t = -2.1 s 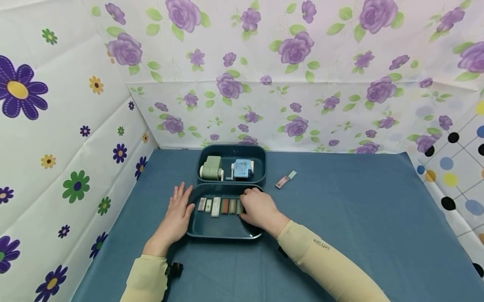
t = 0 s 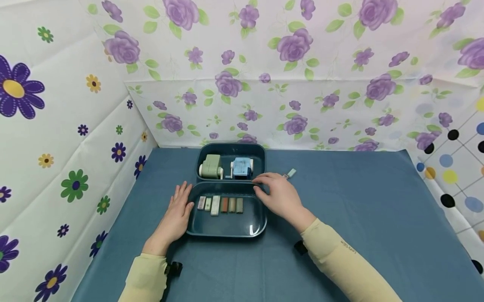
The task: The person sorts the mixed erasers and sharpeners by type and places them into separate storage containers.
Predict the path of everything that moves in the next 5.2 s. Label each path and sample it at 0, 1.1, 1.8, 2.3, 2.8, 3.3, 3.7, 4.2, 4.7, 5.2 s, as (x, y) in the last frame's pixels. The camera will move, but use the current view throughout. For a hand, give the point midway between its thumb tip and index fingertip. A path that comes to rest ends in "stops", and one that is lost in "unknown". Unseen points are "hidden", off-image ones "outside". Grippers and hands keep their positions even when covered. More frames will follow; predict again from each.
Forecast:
right hand: (251, 185) (287, 179) (290, 172) (289, 173) (289, 174) (290, 174) (290, 174) (292, 177) stops

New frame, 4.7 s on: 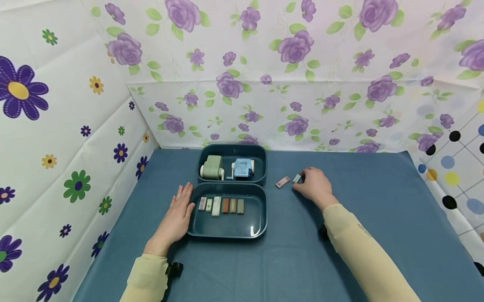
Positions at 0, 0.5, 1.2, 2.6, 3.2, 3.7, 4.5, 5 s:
light blue eraser: (296, 179) (297, 179) (286, 177) (248, 206) stops
right hand: (294, 179) (294, 181) (283, 178) (246, 205) (244, 205) (241, 203) (281, 178) (279, 182)

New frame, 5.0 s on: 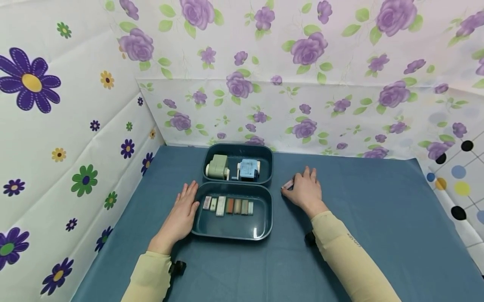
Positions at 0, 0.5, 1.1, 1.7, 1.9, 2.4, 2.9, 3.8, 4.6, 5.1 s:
pink eraser: (288, 185) (288, 186) (283, 187) (276, 192) (274, 194) (273, 194) (270, 197) (264, 204) (259, 207) (250, 209)
right hand: (285, 184) (284, 186) (279, 186) (273, 193) (271, 194) (270, 194) (267, 196) (259, 203) (254, 205) (246, 209)

